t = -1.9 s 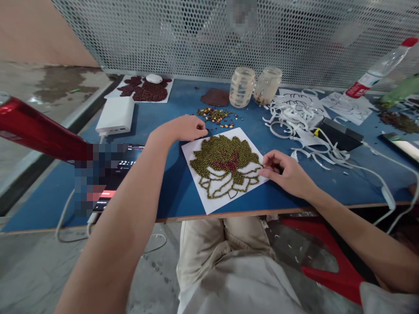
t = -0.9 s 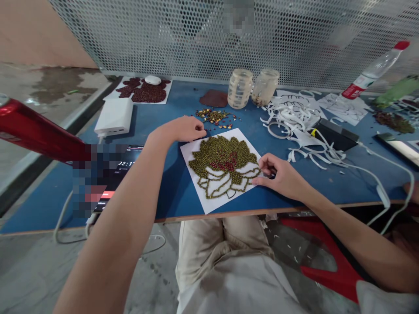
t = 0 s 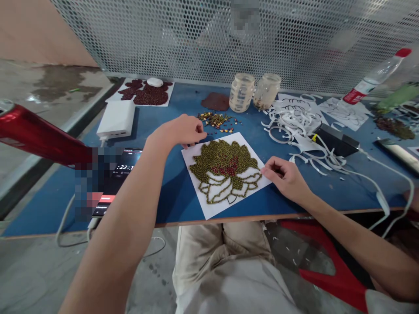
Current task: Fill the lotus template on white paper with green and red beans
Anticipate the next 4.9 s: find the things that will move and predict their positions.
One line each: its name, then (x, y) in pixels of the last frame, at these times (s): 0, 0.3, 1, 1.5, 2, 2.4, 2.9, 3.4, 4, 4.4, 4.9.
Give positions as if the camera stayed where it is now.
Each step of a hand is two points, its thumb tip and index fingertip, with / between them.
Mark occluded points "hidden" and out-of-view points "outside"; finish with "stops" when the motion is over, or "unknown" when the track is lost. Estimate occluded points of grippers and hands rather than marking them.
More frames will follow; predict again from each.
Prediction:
white paper with bean lotus design: (226, 172) (227, 173) (233, 174) (233, 178) (233, 179) (233, 178) (232, 178) (232, 180) (230, 172) stops
left hand: (206, 140)/(200, 142) (208, 143)/(203, 146) (221, 145)/(218, 147) (219, 147)/(217, 152) (218, 149)/(213, 153) (218, 149)/(212, 152) (219, 147)/(214, 152) (208, 153)/(201, 154) (206, 145)/(204, 148) stops
right hand: (259, 168)/(270, 177) (260, 168)/(270, 176) (266, 168)/(276, 179) (235, 118)/(232, 114) (233, 118)/(227, 119) (229, 118)/(229, 123) (229, 119)/(230, 121) (253, 132)/(253, 134) (255, 139)/(254, 140) stops

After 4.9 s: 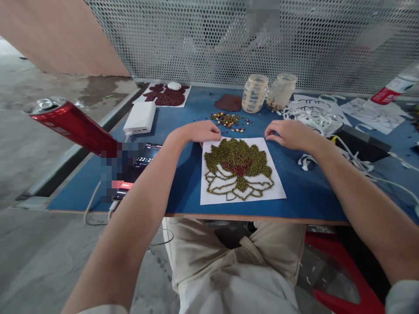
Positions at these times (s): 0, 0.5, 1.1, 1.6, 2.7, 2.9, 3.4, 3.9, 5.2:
right hand: (268, 138)/(267, 139) (266, 135)/(265, 137) (244, 118)/(242, 121) unknown

